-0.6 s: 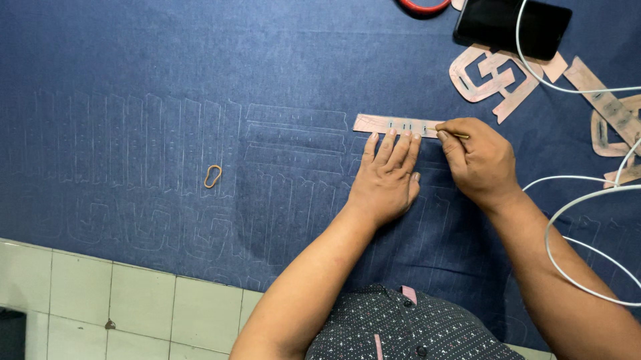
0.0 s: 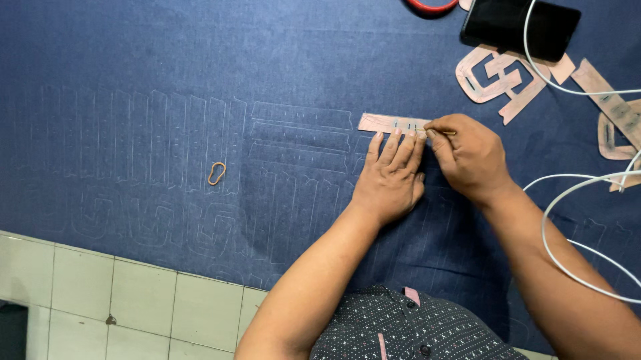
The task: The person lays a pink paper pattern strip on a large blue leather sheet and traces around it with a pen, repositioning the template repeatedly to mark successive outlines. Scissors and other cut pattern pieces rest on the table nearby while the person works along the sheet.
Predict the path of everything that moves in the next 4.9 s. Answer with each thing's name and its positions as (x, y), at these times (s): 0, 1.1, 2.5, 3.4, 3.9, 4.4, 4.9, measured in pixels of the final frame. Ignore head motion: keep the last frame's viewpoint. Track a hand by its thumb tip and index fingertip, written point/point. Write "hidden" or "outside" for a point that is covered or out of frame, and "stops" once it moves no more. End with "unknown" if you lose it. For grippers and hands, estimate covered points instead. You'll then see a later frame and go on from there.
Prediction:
pink paper pattern strip: (409, 126) (406, 122) (499, 195) (522, 175) (521, 172) (511, 181) (506, 181)
thin brass-colored pen: (443, 130) (461, 112) (530, 210) (554, 193) (567, 176) (568, 183) (570, 194)
left hand: (422, 178)/(420, 134) (421, 170)/(418, 135) (366, 219)/(357, 187) (361, 224)/(352, 193) (361, 225)/(350, 194) (503, 237)/(507, 194) (499, 232)/(493, 190)
right hand: (431, 129)/(430, 125) (449, 126)/(437, 110) (521, 213)/(531, 201) (543, 196)/(553, 183) (562, 175)/(553, 167) (546, 190)/(555, 168) (547, 195)/(555, 178)

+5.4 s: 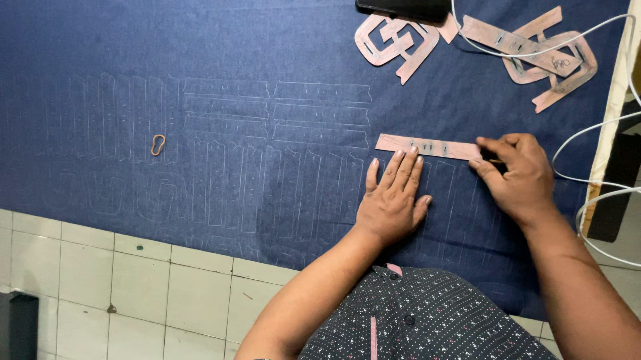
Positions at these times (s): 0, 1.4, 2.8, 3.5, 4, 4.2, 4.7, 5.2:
thin brass-colored pen: (495, 161) (497, 160) (412, 138) (390, 128) (487, 146) (495, 146) (501, 167) hidden
left hand: (427, 198)/(417, 158) (420, 196)/(409, 157) (428, 187)/(425, 155) (430, 190)/(430, 157) (426, 186)/(432, 147) (427, 179)/(434, 147) (432, 161)/(431, 153) (452, 131)/(435, 144)
right hand: (475, 163)/(481, 143) (479, 159)/(481, 143) (400, 139)/(395, 131) (378, 132)/(380, 129) (472, 146)/(469, 141) (479, 147)/(480, 144) (487, 164)/(488, 163) (411, 165)/(412, 160)

